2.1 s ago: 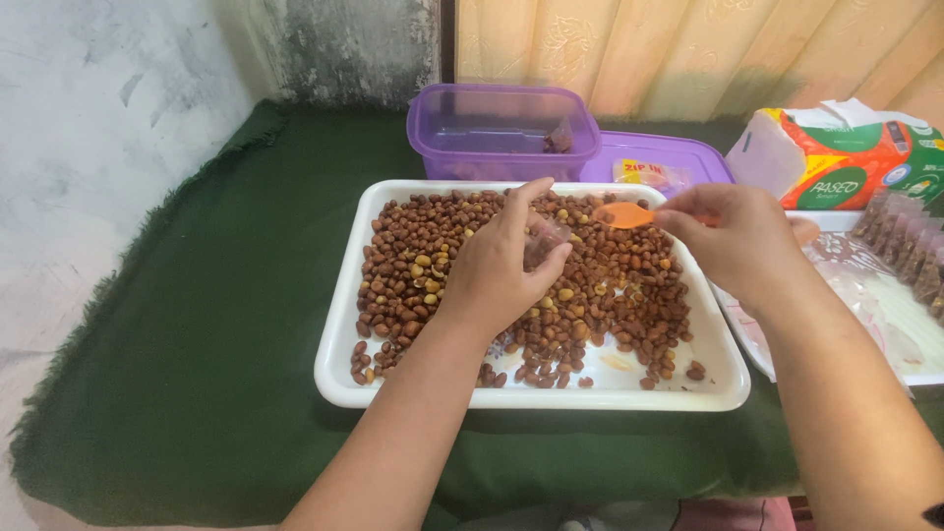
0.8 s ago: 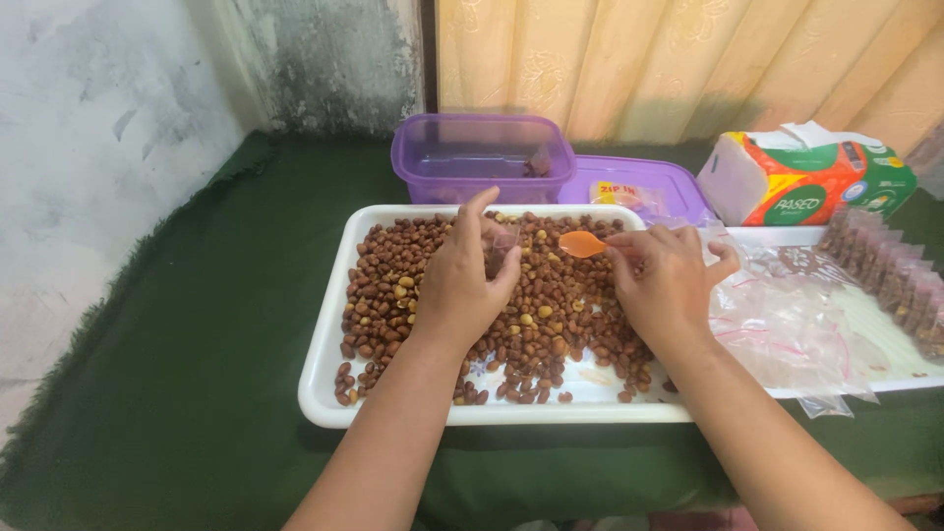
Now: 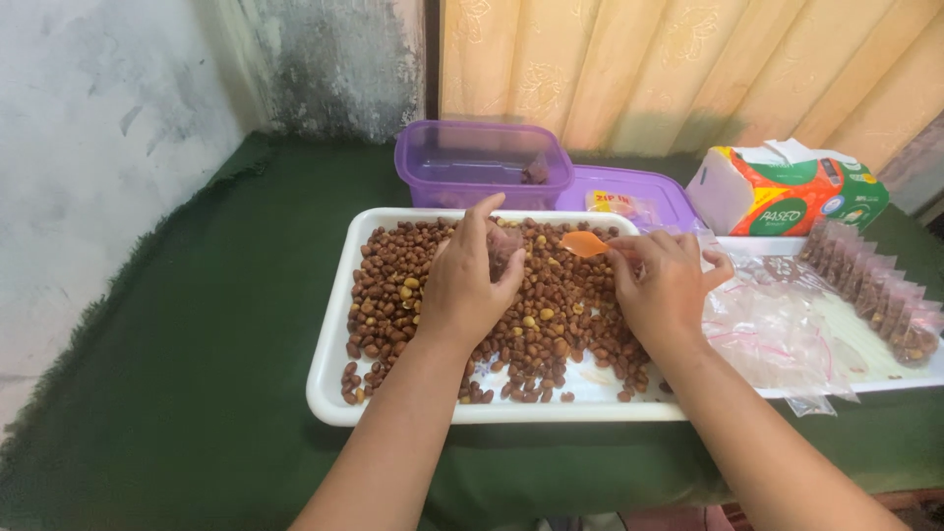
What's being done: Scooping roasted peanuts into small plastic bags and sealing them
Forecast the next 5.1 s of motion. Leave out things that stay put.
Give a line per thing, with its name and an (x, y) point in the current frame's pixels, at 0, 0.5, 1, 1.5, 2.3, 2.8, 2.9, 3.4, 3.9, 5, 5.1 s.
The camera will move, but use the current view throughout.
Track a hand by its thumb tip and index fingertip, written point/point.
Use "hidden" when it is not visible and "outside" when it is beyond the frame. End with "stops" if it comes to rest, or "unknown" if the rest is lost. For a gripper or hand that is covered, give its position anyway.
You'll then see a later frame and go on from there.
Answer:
small orange plastic spoon: (596, 246) (596, 244) (595, 245) (594, 250) (591, 223) (594, 251) (583, 259) (574, 263) (570, 262) (596, 249) (594, 251)
right hand: (612, 252)/(618, 251) (614, 251)/(619, 247) (614, 251)/(620, 249) (613, 254)/(618, 250) (620, 229)/(617, 228) (616, 250)/(615, 256) (602, 259)/(600, 259) (587, 269)/(589, 264) (588, 266)/(588, 260) (617, 248)/(622, 246) (615, 251)/(622, 248)

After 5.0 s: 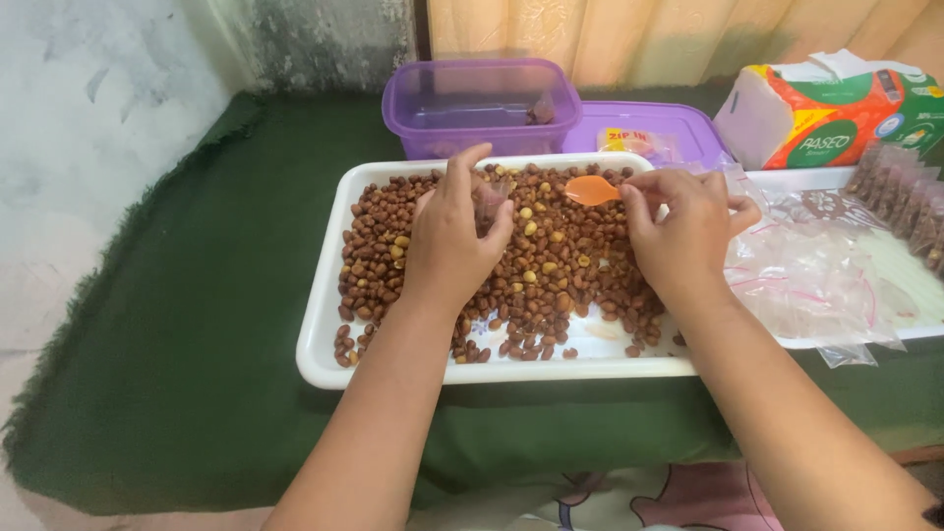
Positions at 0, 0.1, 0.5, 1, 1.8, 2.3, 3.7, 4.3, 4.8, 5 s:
small orange plastic spoon: (603, 192) (601, 194) (595, 203) (583, 221) (590, 197) (567, 196) (590, 200) (593, 201) (571, 215) (553, 240)
small clear zip bag: (488, 202) (489, 204) (494, 206) (490, 201) (502, 213) (521, 218) (486, 198) (492, 210) stops
left hand: (506, 206)/(489, 150) (506, 205)/(484, 147) (515, 207)/(486, 146) (519, 204)/(478, 143) (531, 219)/(517, 207) (550, 218)/(518, 220) (486, 186)/(474, 123) (513, 204)/(494, 151) (512, 210)/(498, 162) (511, 208)/(495, 159)
right hand: (626, 189)/(632, 187) (624, 193)/(632, 189) (618, 205)/(625, 198) (601, 218)/(606, 214) (611, 195)/(619, 197) (582, 195)/(594, 189) (610, 205)/(618, 196) (613, 206)/(624, 199) (590, 210)/(603, 211) (560, 234)/(587, 227)

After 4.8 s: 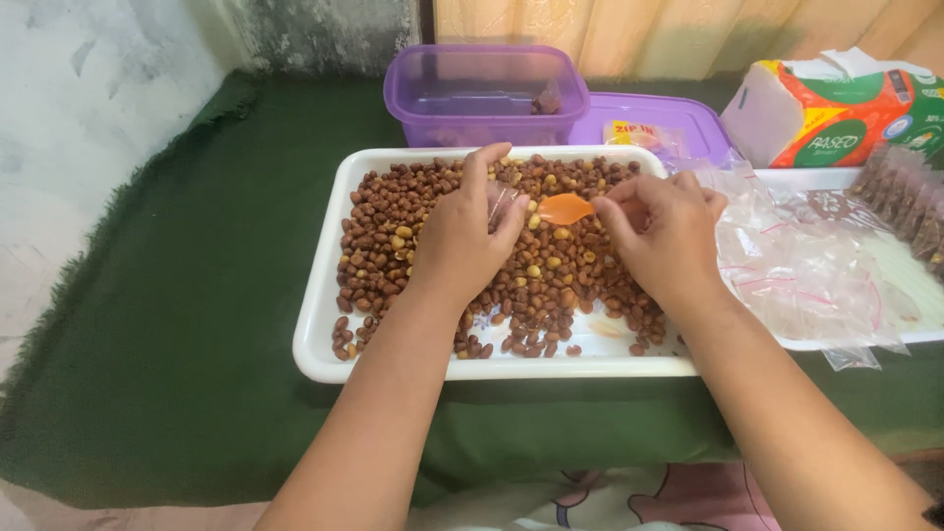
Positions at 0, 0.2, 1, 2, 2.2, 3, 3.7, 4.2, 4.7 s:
small orange plastic spoon: (578, 209) (560, 235) (588, 214) (599, 201) (577, 203) (628, 179) (607, 189) (595, 213) (597, 207)
small clear zip bag: (501, 207) (498, 206) (504, 210) (505, 208) (503, 204) (483, 187) (489, 199) (485, 186) (484, 190)
left hand: (520, 203)/(507, 152) (519, 201)/(504, 150) (524, 212)/(520, 172) (536, 202)/(518, 173) (534, 201)/(509, 155) (514, 181)/(483, 162) (514, 193)/(493, 166) (494, 176)/(486, 141) (499, 183)/(488, 141)
right hand: (598, 204)/(611, 206) (568, 229)/(596, 222) (601, 205)/(623, 203) (624, 200)/(628, 205) (594, 200)/(607, 205) (657, 181)/(660, 192) (630, 189)/(637, 186) (621, 205)/(630, 206) (622, 200)/(631, 204)

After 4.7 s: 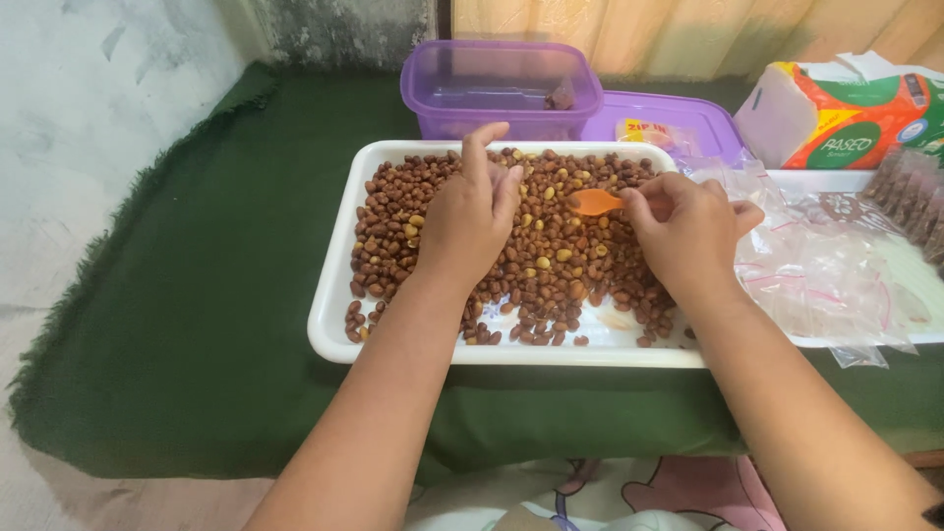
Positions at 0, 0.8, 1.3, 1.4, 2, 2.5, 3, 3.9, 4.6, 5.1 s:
small orange plastic spoon: (608, 202) (609, 179) (597, 196) (588, 207) (598, 207) (595, 207) (592, 199) (568, 177) (610, 185) (607, 195)
small clear zip bag: (497, 180) (519, 192) (512, 194) (512, 194) (501, 185) (503, 187) (506, 190) (532, 202) (507, 187) (510, 186)
left hand: (512, 173)/(502, 132) (538, 185)/(523, 131) (504, 172)/(509, 129) (505, 174)/(510, 129) (518, 174)/(505, 121) (526, 182)/(505, 121) (527, 185)/(506, 126) (558, 203)/(528, 130) (533, 172)/(503, 117) (537, 191)/(504, 118)
right hand: (633, 196)/(641, 199) (636, 184)/(636, 187) (619, 200)/(627, 190) (605, 208)/(616, 199) (620, 211)/(625, 202) (616, 206)/(623, 203) (617, 199)/(609, 201) (597, 176)/(594, 191) (644, 190)/(631, 191) (642, 198)/(624, 198)

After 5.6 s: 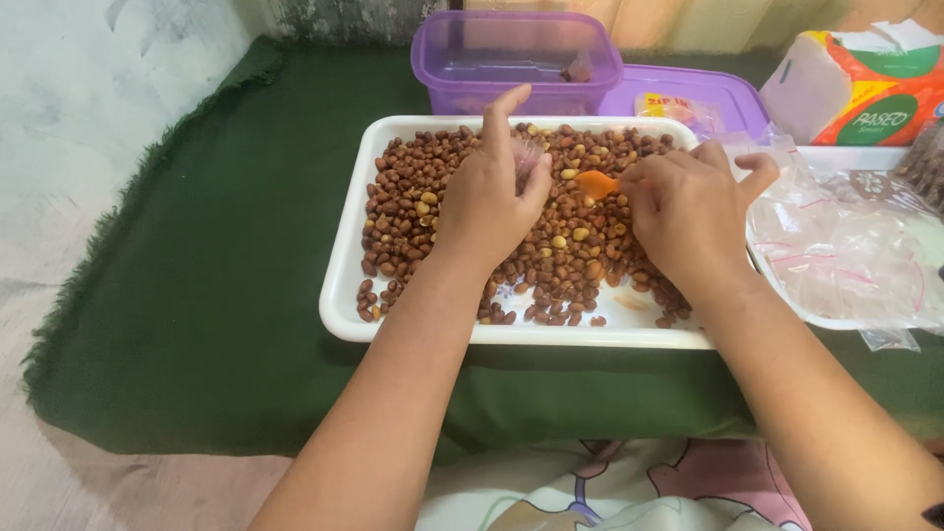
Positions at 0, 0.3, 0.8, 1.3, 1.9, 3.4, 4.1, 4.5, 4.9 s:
small orange plastic spoon: (608, 184) (612, 185) (625, 175) (620, 157) (613, 149) (635, 189) (607, 184) stops
small clear zip bag: (527, 164) (527, 164) (530, 166) (532, 173) (547, 177) (577, 178) (533, 150) (515, 153) (568, 159)
left hand: (544, 164)/(524, 92) (545, 164)/(528, 96) (543, 168)/(534, 101) (556, 172)/(541, 105) (571, 176)/(553, 108) (605, 206)/(540, 82) (541, 152)/(534, 127) (531, 161)/(530, 130) (554, 154)/(569, 139)
right hand: (640, 180)/(631, 186) (640, 182)/(635, 194) (653, 179)/(658, 175) (647, 163)/(654, 162) (640, 150)/(646, 149) (594, 179)/(590, 168) (619, 163)/(616, 163) (615, 168)/(612, 162) (602, 173)/(597, 165)

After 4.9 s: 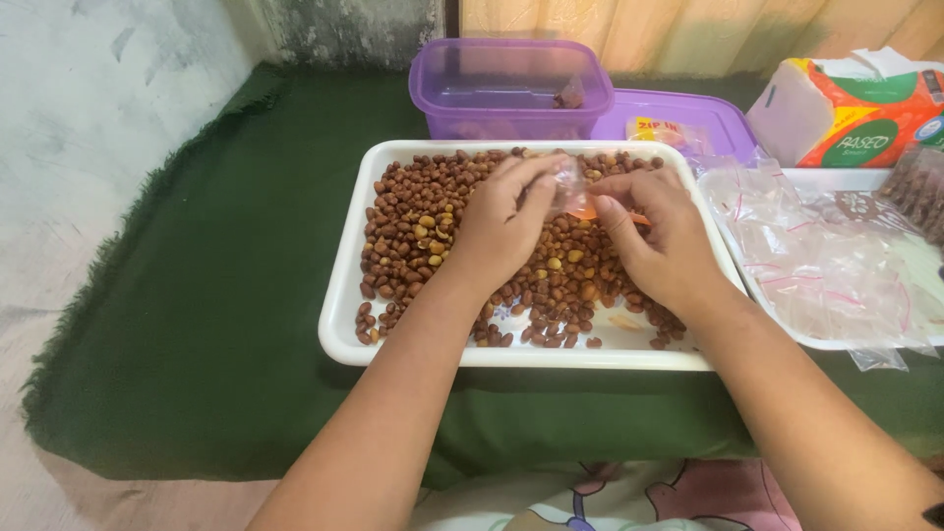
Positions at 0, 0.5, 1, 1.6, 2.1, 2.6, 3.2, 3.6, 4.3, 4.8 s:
small orange plastic spoon: (593, 211) (648, 222) (629, 217) (630, 217) (592, 212) (595, 209) (646, 222) (636, 219) (639, 221) (653, 223)
small clear zip bag: (562, 186) (583, 198) (580, 195) (579, 195) (567, 190) (533, 193) (577, 198) (566, 200) (591, 205) (588, 194)
left hand: (549, 181)/(563, 166) (591, 227)/(578, 164) (583, 222)/(573, 169) (575, 216)/(571, 163) (571, 195)/(571, 196) (531, 182)/(538, 192) (588, 212)/(583, 174) (579, 214)/(573, 156) (584, 205)/(562, 160) (572, 202)/(564, 166)
right hand: (596, 199)/(590, 191) (617, 191)/(615, 193) (595, 211)/(603, 203) (598, 208)/(600, 197) (606, 198)/(597, 197) (622, 186)/(604, 179) (614, 196)/(605, 205) (590, 208)/(600, 194) (597, 208)/(601, 208) (616, 196)/(615, 199)

